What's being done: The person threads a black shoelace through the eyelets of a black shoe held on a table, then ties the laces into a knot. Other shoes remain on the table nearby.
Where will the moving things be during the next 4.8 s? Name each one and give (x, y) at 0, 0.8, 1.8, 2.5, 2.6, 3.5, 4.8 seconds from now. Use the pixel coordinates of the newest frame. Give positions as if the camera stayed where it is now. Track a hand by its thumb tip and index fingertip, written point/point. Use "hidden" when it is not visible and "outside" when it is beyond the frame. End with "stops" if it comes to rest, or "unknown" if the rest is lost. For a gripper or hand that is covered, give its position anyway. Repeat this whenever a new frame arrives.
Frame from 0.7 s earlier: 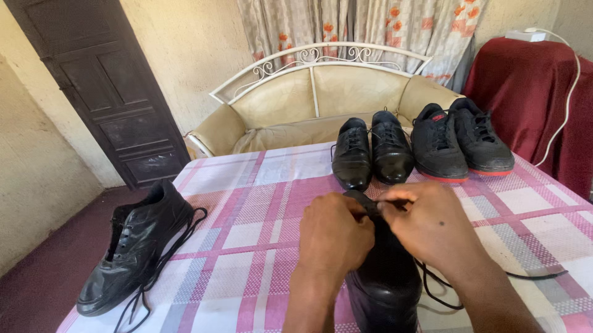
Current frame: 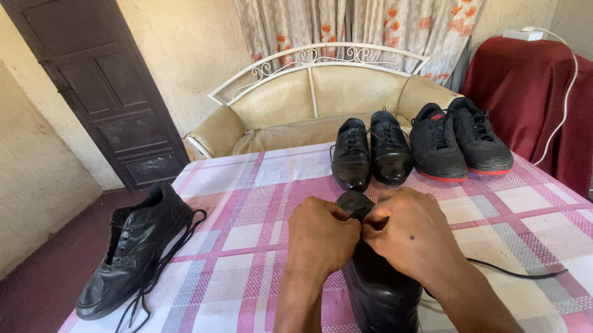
left hand: (351, 222)/(346, 222) (352, 221)/(347, 221) (347, 226)/(344, 223) (346, 224)/(344, 227) (347, 227)/(340, 234) (343, 221)/(351, 223) (341, 217)/(348, 227)

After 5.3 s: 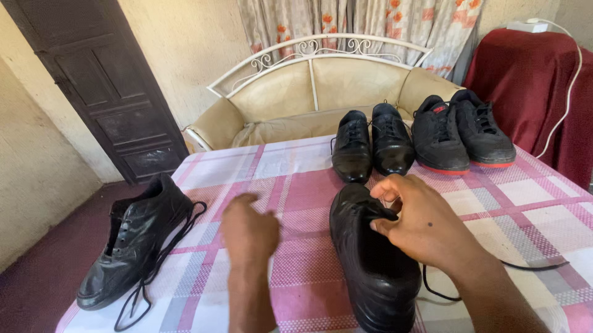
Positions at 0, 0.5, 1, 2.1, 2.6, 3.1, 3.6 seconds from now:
black shoelace: (426, 282) (359, 213) (427, 268) (395, 209) (398, 205) (370, 229) (370, 230)
left hand: (270, 203)/(263, 191) (291, 211)/(294, 206) (346, 224)/(347, 223) (346, 202)/(359, 182) (375, 253)/(375, 232) (369, 230)/(366, 217) (360, 252)/(340, 243)
right hand: (369, 224)/(375, 195) (378, 229)/(382, 197) (387, 210)/(401, 240) (386, 192)/(389, 208) (389, 141)/(390, 142) (373, 239)/(373, 228) (398, 239)/(395, 234)

